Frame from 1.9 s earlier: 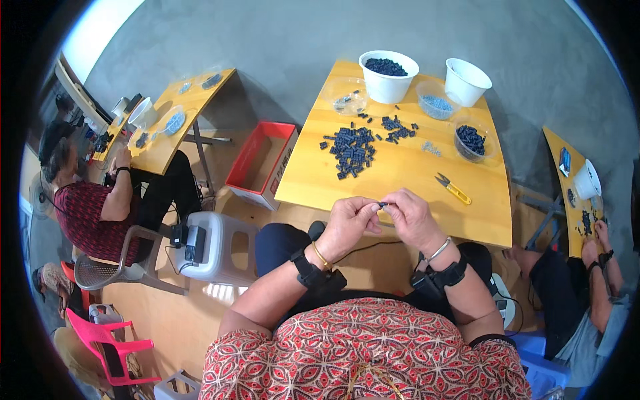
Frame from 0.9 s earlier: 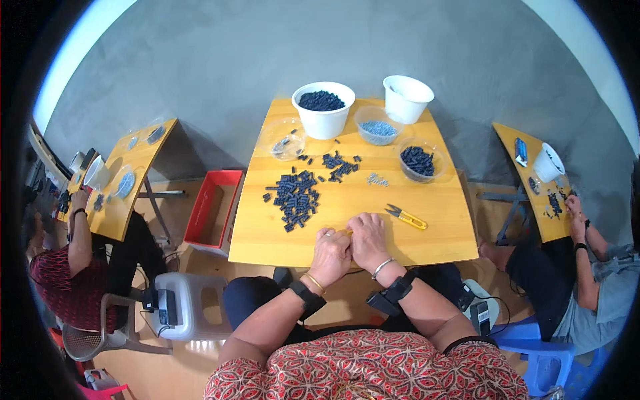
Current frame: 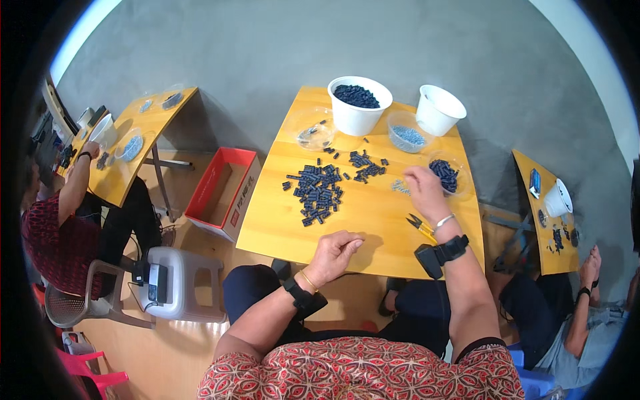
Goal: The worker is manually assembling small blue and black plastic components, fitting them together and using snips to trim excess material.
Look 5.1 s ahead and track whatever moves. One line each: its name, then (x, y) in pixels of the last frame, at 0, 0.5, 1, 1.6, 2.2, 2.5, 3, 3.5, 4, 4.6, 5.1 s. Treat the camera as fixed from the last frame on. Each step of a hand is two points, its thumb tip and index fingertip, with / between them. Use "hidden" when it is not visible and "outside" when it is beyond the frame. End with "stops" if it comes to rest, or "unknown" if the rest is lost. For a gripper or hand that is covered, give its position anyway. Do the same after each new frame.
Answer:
small black plastic sleeve: hidden (383, 171) (354, 218) (352, 237) (356, 248) (357, 246) (356, 240) (357, 234) (348, 223) stops
tiny light blue insert: hidden hidden hidden hidden hidden hidden hidden (411, 203) (373, 211) (364, 223) (356, 225)
left hand: (359, 244)/(360, 242) (354, 247)/(358, 246) (345, 235)/(348, 228) (348, 241)/(351, 238) (350, 251)/(354, 248) (352, 249)/(354, 247) (352, 244)/(355, 241) (352, 238)/(354, 234) (339, 222)/(349, 222) (345, 230)/(348, 221) (346, 233)/(347, 223)
right hand: (408, 181)/(405, 175) (384, 178)/(383, 172) (360, 223)/(359, 218) (406, 196)/(405, 185) (401, 168)/(414, 164) (401, 185)/(415, 180) (417, 208)/(420, 200) (416, 205)/(415, 202) (373, 213)/(370, 212) (368, 222)/(366, 220) (359, 226)/(358, 223)

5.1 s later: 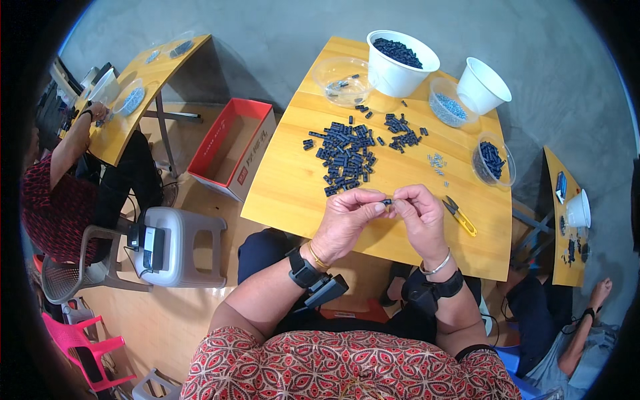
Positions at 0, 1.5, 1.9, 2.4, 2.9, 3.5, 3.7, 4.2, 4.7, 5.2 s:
small black plastic sleeve: (386, 202) (385, 202) (391, 223) (387, 228) (382, 222) (375, 209) (377, 207) (377, 208) (378, 213) (380, 216)
tiny light blue insert: (391, 202) hidden (395, 222) (391, 228) (385, 222) (379, 209) (380, 207) hidden hidden hidden
small black plastic plug: hidden hidden hidden hidden (408, 148) (405, 187) (393, 207) (385, 209) (384, 215) (384, 218)
left hand: (379, 211)/(383, 199) (377, 209)/(378, 201) (382, 226)/(385, 219) (377, 231)/(387, 227) (370, 222)/(379, 220) (366, 210)/(372, 206) (366, 209)/(373, 203) (368, 210)/(374, 203) (370, 215)/(375, 208) (372, 219)/(376, 213)
right hand: (395, 204)/(394, 201) (377, 220)/(388, 184) (396, 218)/(395, 196) (391, 170)/(392, 166) (410, 154)/(412, 153) (405, 194)/(409, 191) (396, 212)/(398, 207) (389, 214)/(390, 212) (387, 220)/(389, 218) (386, 221)/(388, 221)

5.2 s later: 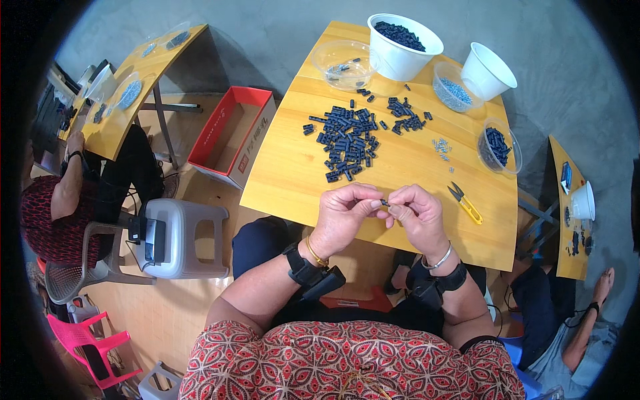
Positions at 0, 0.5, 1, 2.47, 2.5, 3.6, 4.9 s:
small black plastic sleeve: (383, 202) (382, 199) (384, 195) hidden hidden hidden (389, 185)
small black plastic plug: (388, 204) (390, 202) (392, 200) hidden hidden hidden (399, 193)
left hand: (375, 205)/(379, 199) (376, 202)/(380, 196) (381, 202)/(385, 190) (402, 220)/(404, 218) (402, 219)/(403, 217) (395, 219)/(397, 220) (389, 191)/(401, 193)
right hand: (389, 207)/(391, 208) (388, 204)/(388, 202) (393, 208)/(395, 204) (422, 191)/(419, 185) (422, 194)/(419, 188) (411, 179)/(406, 170) (397, 199)/(400, 191)

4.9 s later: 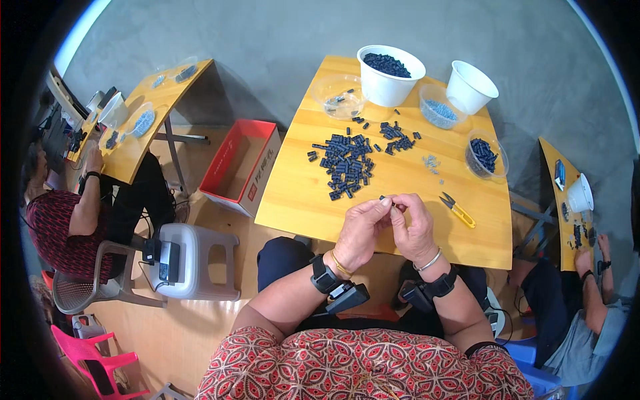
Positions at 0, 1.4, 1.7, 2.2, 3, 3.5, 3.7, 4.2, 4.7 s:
small black plastic sleeve: (383, 198) (391, 206) (391, 208) (392, 210) (389, 205) (388, 201) (388, 200) (396, 204) (393, 203)
left hand: (384, 203)/(395, 205) (382, 211)/(389, 205) (384, 210)/(387, 204) (391, 216)/(391, 212) (390, 233)/(390, 234) (392, 231)/(391, 233) (389, 206)/(390, 210) (387, 207)/(392, 209) (382, 205)/(387, 210)
right hand: (391, 210)/(393, 202) (398, 210)/(398, 206) (394, 216)/(395, 211) (398, 221)/(397, 214) (400, 206)/(395, 200) (400, 200)/(400, 198) (399, 206)/(399, 203) (403, 209)/(405, 204) (406, 206)/(405, 202)

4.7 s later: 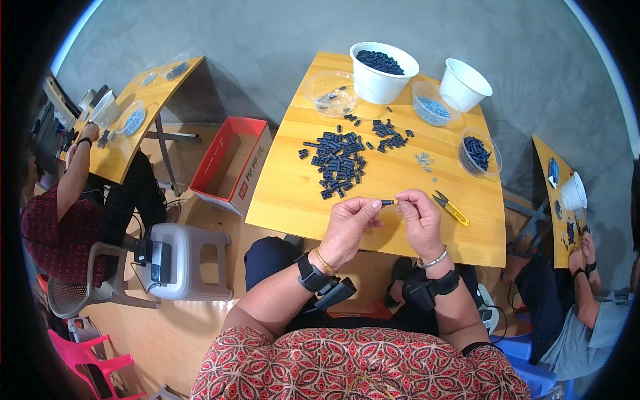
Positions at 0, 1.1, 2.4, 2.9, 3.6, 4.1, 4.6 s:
small black plastic sleeve: hidden (381, 148) (378, 213) (382, 214) (369, 197) (369, 200) (363, 199)
tiny light blue insert: hidden hidden hidden hidden hidden (397, 176) (446, 156)
left hand: (375, 204)/(380, 209) (379, 221)/(385, 219) (373, 216)/(380, 214) (377, 217)/(383, 214) (360, 198)/(370, 199) (361, 200)/(371, 200) (356, 200)/(365, 199)
right hand: (400, 205)/(399, 201) (383, 156)/(386, 154) (432, 182)/(435, 180) (431, 174)/(431, 173) (405, 177)/(406, 176) (397, 180)/(398, 177) (447, 163)/(449, 159)

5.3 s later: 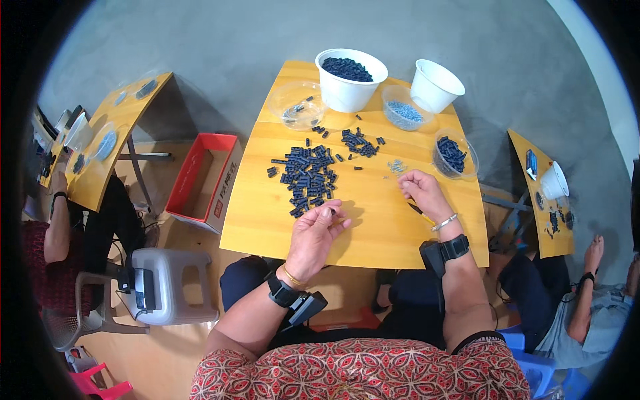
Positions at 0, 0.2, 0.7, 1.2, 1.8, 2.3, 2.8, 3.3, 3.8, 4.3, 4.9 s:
small black plastic sleeve: (332, 211) (334, 212) (339, 215) (341, 216) (347, 215) stops
tiny light blue insert: hidden hidden hidden hidden (374, 203) (365, 209) (363, 207) (365, 204) (366, 206) (367, 208) (357, 213)
left hand: (326, 211)/(336, 214) (326, 211)/(336, 213) (331, 216)/(342, 217) (333, 217)/(344, 218) (341, 218)/(350, 211) stops
right hand: (402, 185)/(400, 186) (401, 180)/(398, 181) (375, 168)/(372, 164) (381, 172)/(380, 174) (377, 203)/(369, 200) (367, 212)/(364, 205) (366, 208)/(358, 204) (366, 208)/(361, 206) (368, 208)/(362, 207) (370, 207)/(368, 203) (361, 210)/(360, 209)

